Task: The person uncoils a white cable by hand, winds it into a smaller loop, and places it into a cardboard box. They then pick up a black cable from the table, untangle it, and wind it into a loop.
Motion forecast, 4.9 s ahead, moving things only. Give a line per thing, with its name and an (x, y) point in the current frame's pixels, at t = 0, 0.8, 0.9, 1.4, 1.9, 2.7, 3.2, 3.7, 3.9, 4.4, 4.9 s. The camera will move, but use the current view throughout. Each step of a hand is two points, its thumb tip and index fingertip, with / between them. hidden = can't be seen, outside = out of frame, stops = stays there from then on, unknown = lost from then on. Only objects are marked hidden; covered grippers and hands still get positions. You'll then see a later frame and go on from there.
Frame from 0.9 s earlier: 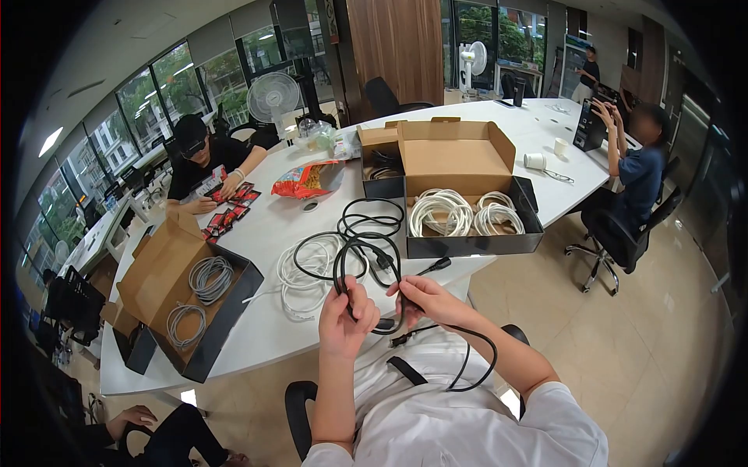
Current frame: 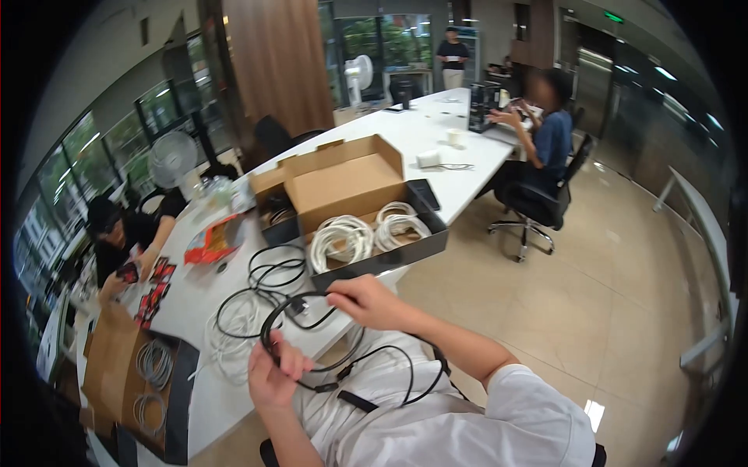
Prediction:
black cable: (306, 321) (343, 291) (344, 290) (312, 337) (295, 345) (312, 327) (306, 325) (264, 312) (235, 303) (248, 314) (293, 330)
left hand: (257, 350)/(279, 335) (328, 347)/(342, 376) (336, 350)/(342, 381) (293, 360)/(307, 394) (270, 374)/(300, 404) (278, 362)/(285, 351) (269, 332)/(290, 348) (204, 331)/(226, 352) (174, 346)/(195, 355) (238, 360)/(258, 384) (338, 348)/(333, 358)
right hand: (332, 300)/(331, 298) (387, 218)/(375, 217) (389, 213)/(377, 212) (337, 345)/(311, 342) (318, 337)/(324, 363) (344, 300)/(355, 305) (330, 297)/(346, 307) (335, 315)/(321, 293) (379, 326)/(345, 283) (357, 306)/(342, 292) (342, 347)/(322, 338)

